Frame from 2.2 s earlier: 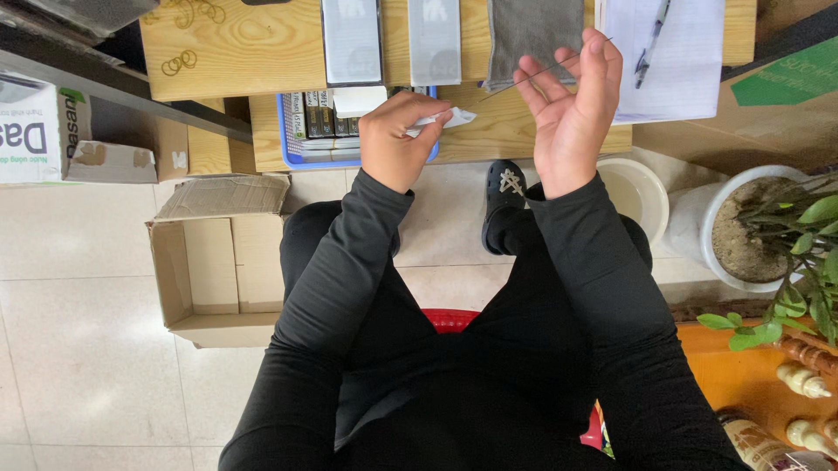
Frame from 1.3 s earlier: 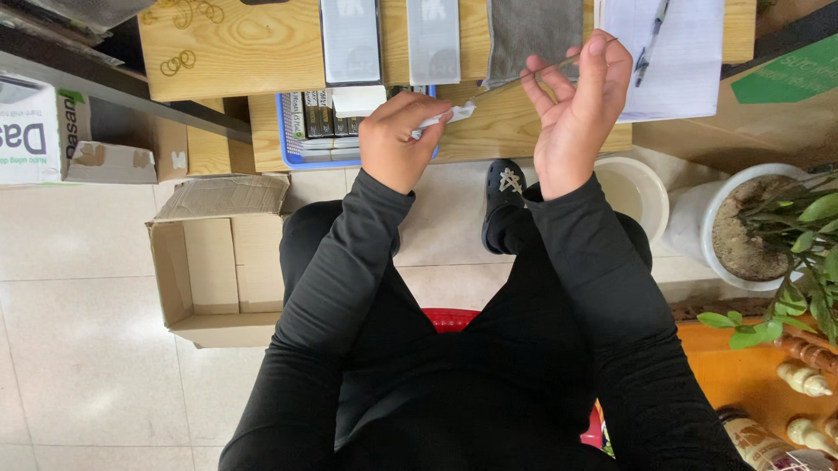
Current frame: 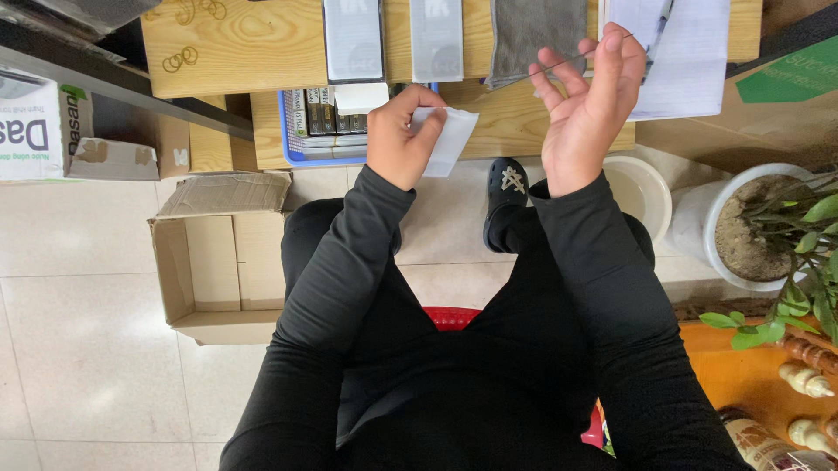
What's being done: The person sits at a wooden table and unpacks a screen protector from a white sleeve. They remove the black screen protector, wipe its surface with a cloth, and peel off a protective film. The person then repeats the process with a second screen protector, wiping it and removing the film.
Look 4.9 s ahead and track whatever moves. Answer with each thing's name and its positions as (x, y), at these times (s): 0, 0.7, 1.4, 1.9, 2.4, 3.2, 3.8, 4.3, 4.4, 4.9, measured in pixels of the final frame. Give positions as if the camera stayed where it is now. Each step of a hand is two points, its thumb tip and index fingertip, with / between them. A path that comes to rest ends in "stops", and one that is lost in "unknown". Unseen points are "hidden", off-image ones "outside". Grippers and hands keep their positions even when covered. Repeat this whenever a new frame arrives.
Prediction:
black glass screen protector: (534, 73) (479, 163) (522, 77) (515, 82) (506, 92) (485, 82) hidden hidden hidden hidden
white translucent sleeve: (446, 139) (440, 118) (454, 120) (444, 119) (447, 126) (455, 143) (455, 141) (459, 147) (459, 150) (432, 119)
left hand: (438, 117)/(442, 120) (433, 105)/(432, 104) (453, 121)/(456, 121) (455, 121)/(453, 114) (464, 131)/(462, 117) (450, 107)/(448, 109) (435, 100)/(433, 101) (465, 125)/(465, 115) (465, 126)/(464, 117) (412, 79)/(412, 89)
right hand: (616, 46)/(606, 43) (488, 113)/(466, 103) (590, 42)/(589, 39) (566, 47)/(587, 39) (543, 59)/(574, 44) (488, 100)/(501, 44) (474, 116)/(474, 93) (475, 116)/(475, 100) (473, 118)/(473, 106) (436, 176)/(433, 168)

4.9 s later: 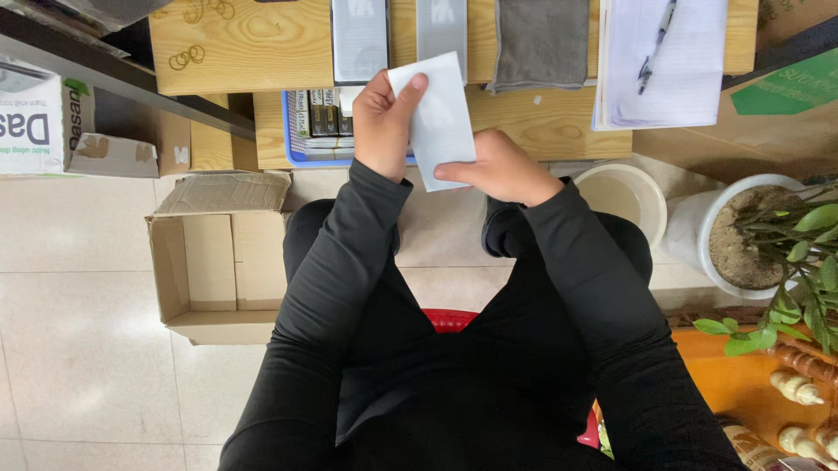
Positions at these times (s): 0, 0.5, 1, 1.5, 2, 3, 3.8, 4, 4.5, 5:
white translucent sleeve: (437, 122) (473, 78) (515, 115) (465, 153) (398, 121) outside (348, 9) (354, 9) (358, 14) (357, 1)
white translucent sleeve: (441, 29) (441, 29) (441, 29) (441, 29) (441, 29) (441, 29) (441, 29) (441, 29) (443, 29) (460, 42)
left hand: (419, 82)/(419, 92) (431, 93)/(441, 126) (504, 156)/(475, 153) (435, 97)/(445, 127) (380, 61)/(387, 80) (388, 73)/(362, 25) (393, 80)/(360, 31) (394, 80)/(359, 31) (368, 90)/(355, 38) (392, 60)/(378, 30)
right hand: (440, 178)/(437, 169) (453, 126)/(450, 148) (541, 65)/(528, 72) (494, 91)/(484, 121) (431, 157)/(456, 180) (433, 147)/(437, 150) (448, 136)/(455, 132) (452, 98)/(465, 106) (451, 77)/(468, 81) (477, 106)/(482, 110)

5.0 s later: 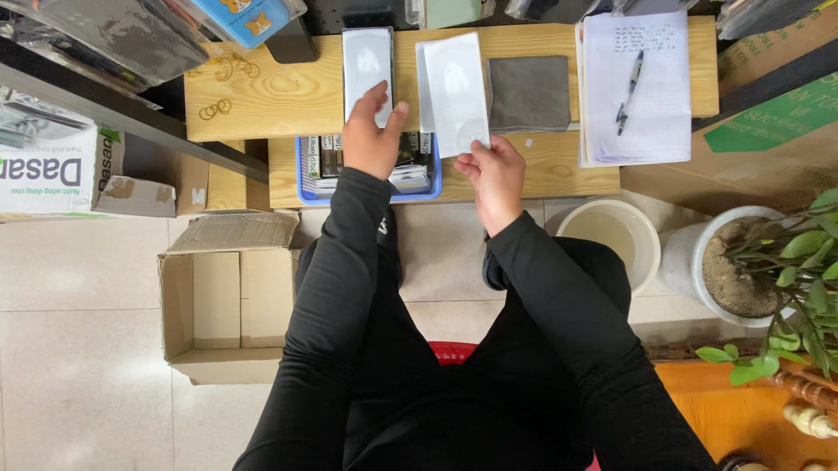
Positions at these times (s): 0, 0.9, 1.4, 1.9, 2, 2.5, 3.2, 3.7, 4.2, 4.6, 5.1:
white translucent sleeve: (457, 96) (426, 149) (436, 151) (412, 150) (404, 147) (415, 149) (474, 194) (488, 206) (492, 211) (493, 224) (480, 239)
black glass screen protector: hidden hidden (434, 90) (403, 77) (390, 73) (398, 68) (496, 129) (526, 134) (530, 133) (598, 116) (517, 159)
left hand: (398, 111)/(386, 87) (374, 134)/(467, 143) (414, 136)/(474, 144) (363, 125)/(446, 129) (351, 118)/(442, 123) (360, 128)/(456, 141) (450, 152)/(513, 185) (476, 172)/(524, 195) (477, 173)/(531, 199) (489, 187)/(535, 217) (475, 167)/(534, 192)
right hand: (473, 149)/(478, 153) (424, 203)/(427, 214) (434, 204)/(434, 208) (421, 217)/(417, 219) (421, 215)/(417, 218) (428, 201)/(425, 211) (527, 118)/(504, 115) (544, 112)/(542, 120) (574, 98)/(520, 97) (694, 76)/(643, 57) (583, 92)/(522, 98)

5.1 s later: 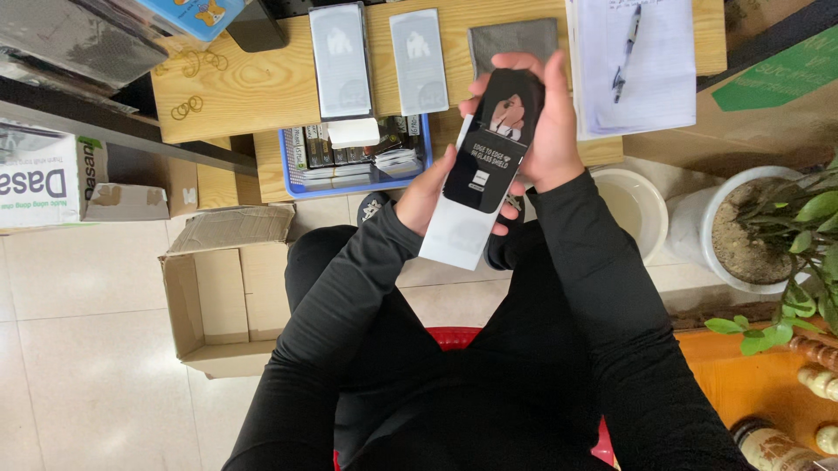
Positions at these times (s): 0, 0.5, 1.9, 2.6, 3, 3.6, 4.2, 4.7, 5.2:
white translucent sleeve: (462, 229) (442, 231) (404, 215) (404, 211) (400, 215) (418, 231) (395, 208) (418, 229) (421, 226)
black glass screen protector: (495, 141) (452, 159) (402, 133) (399, 131) (402, 131) (444, 161) (390, 118) (443, 160) (439, 151)
left hand: (452, 152)/(518, 174) (420, 134)/(484, 138) (362, 111)/(421, 100) (363, 108)/(416, 100) (357, 104)/(417, 104) (419, 134)/(473, 157) (349, 109)/(411, 102) (423, 132)/(472, 168) (402, 135)/(465, 152)
right hand: (562, 61)/(496, 73) (514, 105)/(479, 66) (417, 215)/(383, 166) (415, 230)/(384, 171) (405, 230)/(371, 186) (479, 150)/(449, 89) (404, 234)/(366, 188) (466, 167)/(431, 105) (482, 141)/(471, 67)

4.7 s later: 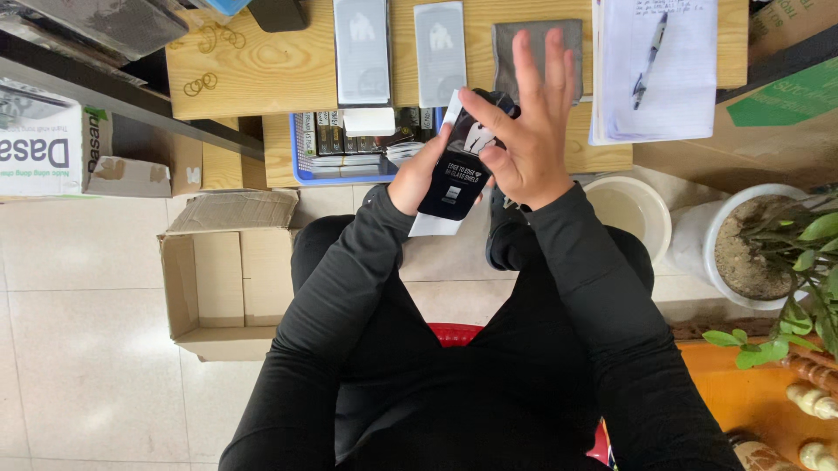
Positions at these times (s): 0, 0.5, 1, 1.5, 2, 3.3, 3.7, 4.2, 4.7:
white translucent sleeve: (433, 224) (437, 221) (443, 220) (423, 192) (400, 163) (404, 160) (419, 172) (418, 153) (444, 161)
black glass screen protector: (463, 156) (460, 146) (449, 143) (403, 115) (370, 98) (378, 101) (402, 106) (436, 134) (464, 158)
left hand: (446, 126)/(491, 166) (425, 127)/(486, 148) (416, 116)/(472, 121) (365, 95)/(429, 85) (324, 86)/(377, 58) (324, 87)/(347, 55) (358, 86)/(369, 58) (415, 107)/(431, 69) (480, 166)/(470, 97)
right hand: (491, 164)/(458, 98) (509, 139)/(504, 62) (499, 143)/(485, 72) (469, 165)/(433, 131) (457, 190)/(420, 148) (447, 200)/(430, 143) (437, 220)/(416, 166) (452, 200)/(427, 150) (498, 135)/(482, 82)

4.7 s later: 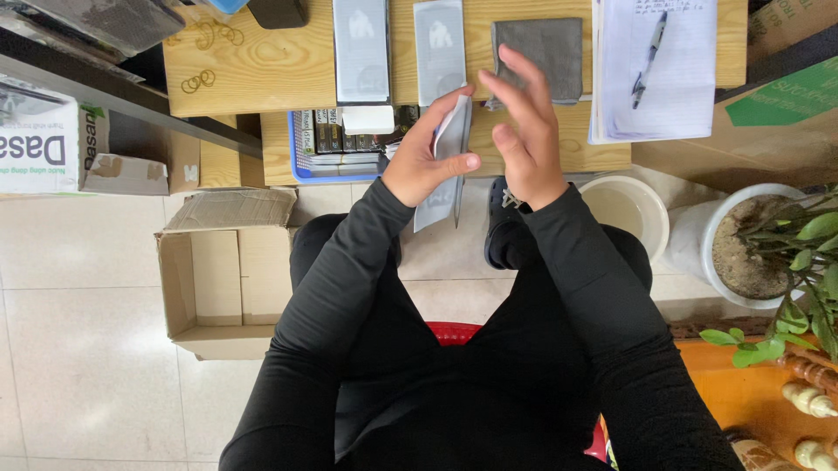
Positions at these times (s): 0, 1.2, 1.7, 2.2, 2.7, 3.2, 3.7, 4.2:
white translucent sleeve: (444, 160) (431, 136) stops
black glass screen protector: (463, 157) (512, 143) stops
left hand: (480, 164)/(470, 96) (463, 135)/(431, 68) (468, 136)/(436, 71) stops
right hand: (498, 133)/(482, 80) (558, 104)/(503, 67) (555, 95)/(506, 62) (553, 98)/(507, 61) (554, 103)/(506, 64) (552, 105)/(505, 67) stops

